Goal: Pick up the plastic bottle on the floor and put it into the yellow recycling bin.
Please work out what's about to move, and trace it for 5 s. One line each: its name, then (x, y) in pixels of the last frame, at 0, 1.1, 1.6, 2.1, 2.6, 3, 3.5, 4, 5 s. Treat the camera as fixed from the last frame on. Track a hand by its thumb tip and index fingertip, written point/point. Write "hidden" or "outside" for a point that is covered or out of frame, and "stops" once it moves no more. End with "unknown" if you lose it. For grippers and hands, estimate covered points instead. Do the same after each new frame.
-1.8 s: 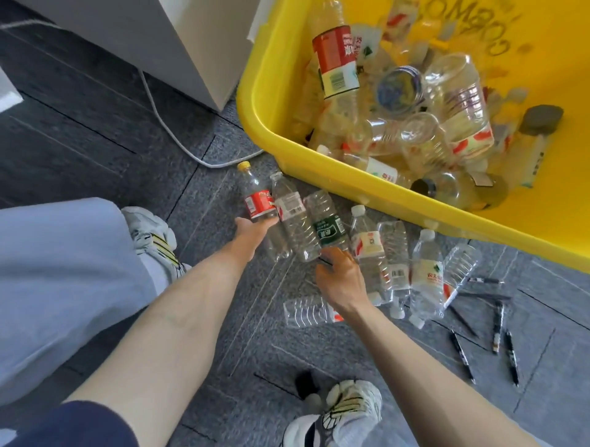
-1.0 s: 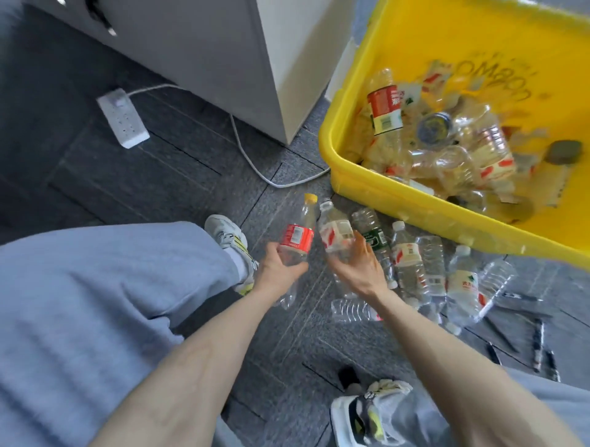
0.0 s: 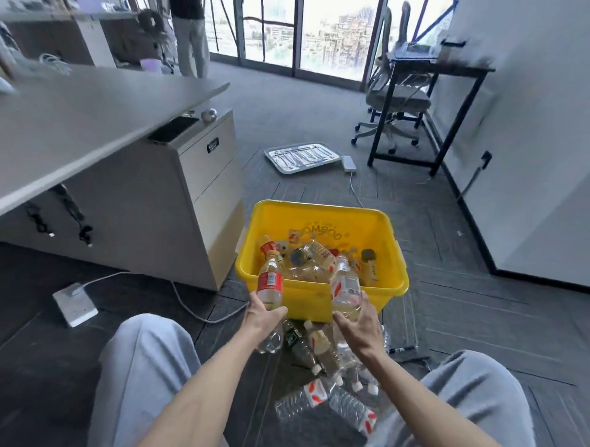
cola bottle with red label and yellow cap: (270, 297) (261, 261) stops
clear bottle with red-and-white label: (346, 291) (364, 267) (366, 261) stops
clear bottle with green label: (298, 344) (298, 344) (298, 344) (298, 344) (298, 344) (298, 344) (289, 347) (285, 351) (243, 323)
clear bottle with red-and-white label: (322, 347) (322, 347) (322, 347) (322, 347) (322, 347) (319, 344) (334, 348) (342, 353) (297, 321)
left hand: (286, 307)/(256, 290) (292, 268)/(284, 254) (291, 291)/(286, 285) (297, 339)/(293, 336) (275, 357)/(274, 360) (268, 368)/(269, 376) (304, 340)/(272, 354) (302, 346)/(290, 351) (256, 315)/(234, 329)
right hand: (332, 312)/(361, 288) (352, 263)/(369, 261) (356, 306)/(357, 304) (340, 344)/(340, 343) (315, 361)/(331, 346) (309, 351)/(329, 354) (335, 362)/(349, 359) (345, 364)/(359, 363) (288, 330)/(306, 337)

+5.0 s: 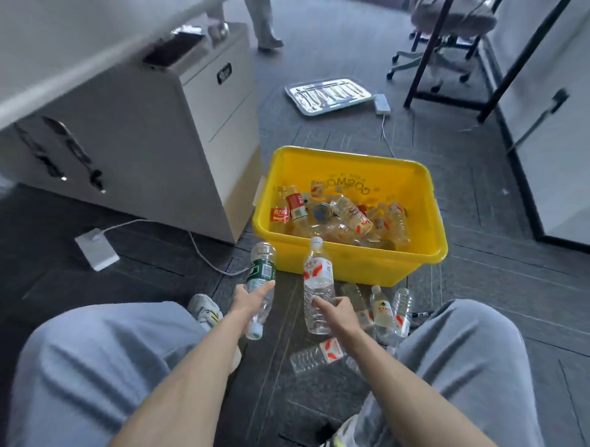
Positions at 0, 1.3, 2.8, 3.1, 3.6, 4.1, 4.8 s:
clear bottle with green label: (261, 281) (277, 227) (374, 208) stops
clear bottle with red-and-white label: (318, 284) (298, 215) stops
left hand: (276, 279)/(251, 289) (292, 230)/(272, 229) (341, 296)/(331, 287) (327, 317)/(318, 312) (329, 325)/(322, 318) (329, 366)/(327, 357) (322, 352)/(317, 346)
right hand: (310, 298)/(329, 304) (342, 247)/(344, 246) (388, 297)/(387, 293) (371, 312)/(371, 310) (386, 351)/(389, 341) (384, 394)/(393, 383) (374, 379)/(391, 367)

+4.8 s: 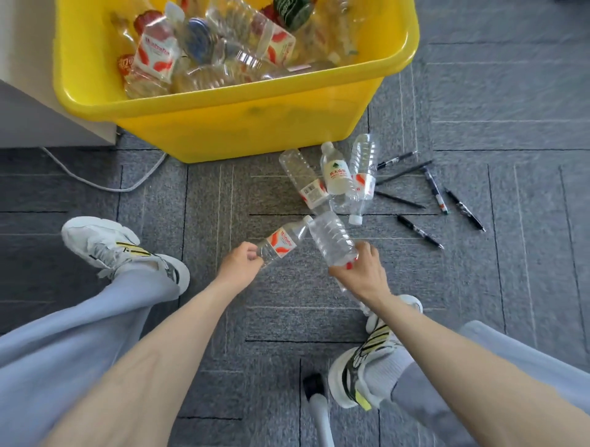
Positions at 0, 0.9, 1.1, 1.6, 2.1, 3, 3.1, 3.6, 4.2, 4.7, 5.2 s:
clear bottle with red-and-white label: (277, 245) (263, 256) (246, 239) (216, 201) (171, 137) (198, 163) (209, 168) outside outside stops
clear bottle with red-and-white label: (336, 247) (335, 243) (316, 230) (300, 190) (261, 101) outside stops
left hand: (261, 255)/(257, 248) (274, 247)/(254, 239) (243, 235)/(226, 233) (134, 213)/(132, 211) outside/(61, 94) (84, 150)/(122, 154) (105, 161)/(134, 163) outside (114, 157)/(115, 139) (232, 230)/(230, 216) (279, 209)/(277, 205)
right hand: (330, 269)/(353, 244) (322, 237)/(349, 233) (301, 226)/(323, 231) (252, 211)/(270, 216) (173, 51)/(189, 81) (225, 163)/(236, 171) (240, 177)/(246, 182) (242, 114)/(247, 106) (213, 146)/(229, 128) (328, 214)/(336, 202) (350, 201)/(361, 188)

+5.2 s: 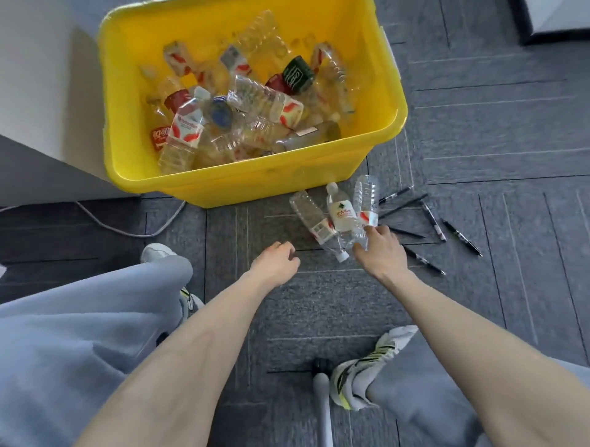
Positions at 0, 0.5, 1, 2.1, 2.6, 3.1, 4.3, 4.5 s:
clear bottle with red-and-white label: (317, 224) (317, 224) (317, 224) (288, 263) (213, 269) (170, 220) (139, 127) (153, 116)
clear bottle with white label and green logo: (343, 215) (342, 213) (371, 222) (350, 242) (288, 225) (273, 180) (210, 79) (210, 79)
left hand: (296, 254)/(292, 249) (301, 259)/(297, 255) (317, 253)/(313, 237) (299, 281)/(270, 261) (211, 286)/(173, 267) (126, 228)/(110, 225) (100, 123)/(28, 109) (100, 109)/(48, 75)
right hand: (358, 244)/(366, 230) (333, 242)/(361, 209) (367, 249)/(395, 224) (347, 279)/(377, 245) (269, 303)/(307, 246) (228, 261)/(278, 210) (250, 192)/(264, 195) (253, 175)/(266, 178)

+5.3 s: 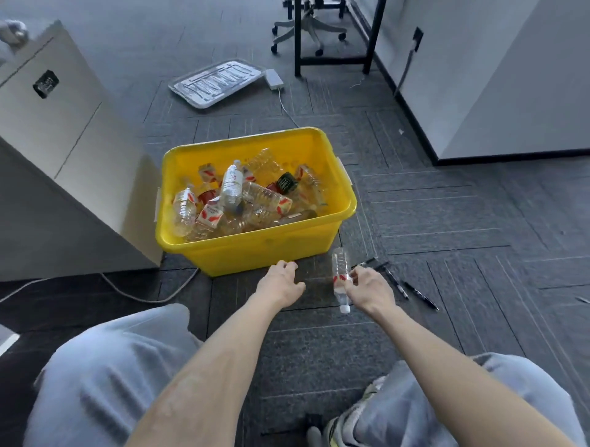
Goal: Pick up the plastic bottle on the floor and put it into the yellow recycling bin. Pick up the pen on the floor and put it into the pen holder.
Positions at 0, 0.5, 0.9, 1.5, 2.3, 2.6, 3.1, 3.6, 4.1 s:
clear bottle with red-and-white label: (342, 278) (342, 278) (344, 280) (351, 267) (307, 173) stops
bunch of black pens: (392, 315) (392, 315) (392, 315) (392, 315) (392, 315) (392, 315) (392, 315) (382, 311) (374, 298)
left hand: (304, 280)/(296, 262) (296, 305)/(291, 299) (285, 317)/(283, 314) (294, 302)/(287, 296) (331, 277)/(321, 269) (391, 295)/(377, 280) (378, 314)/(370, 308) (352, 300)/(349, 301) (348, 296)/(346, 298)
right hand: (346, 277)/(352, 281) (341, 288)/(354, 288) (334, 293)/(352, 296) (345, 283)/(366, 285) (379, 259)/(378, 254) (444, 308)/(441, 300) (421, 324)/(424, 320) (395, 319)/(394, 314) (388, 301)/(384, 298)

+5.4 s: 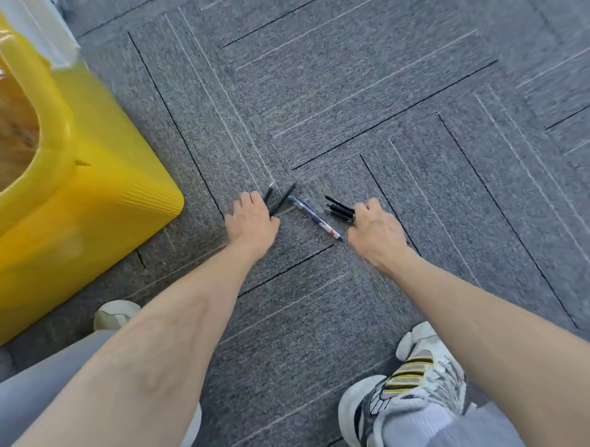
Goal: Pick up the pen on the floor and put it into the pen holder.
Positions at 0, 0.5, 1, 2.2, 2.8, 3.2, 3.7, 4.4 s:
bunch of black pens: (344, 212) (343, 209) (370, 218) (466, 328) hidden hidden hidden hidden
bunch of black pens: (276, 200) (265, 198) (273, 220) (185, 306) hidden hidden hidden hidden
blue-and-white pen: (316, 218) (316, 218) (316, 218) (211, 413) hidden hidden hidden hidden
left hand: (274, 214)/(254, 199) (259, 212)/(251, 211) (278, 230)/(275, 234) (229, 304)/(220, 325) unknown
right hand: (355, 222)/(360, 219) (352, 221)/(357, 216) (372, 232)/(378, 236) (426, 363)/(493, 445) unknown

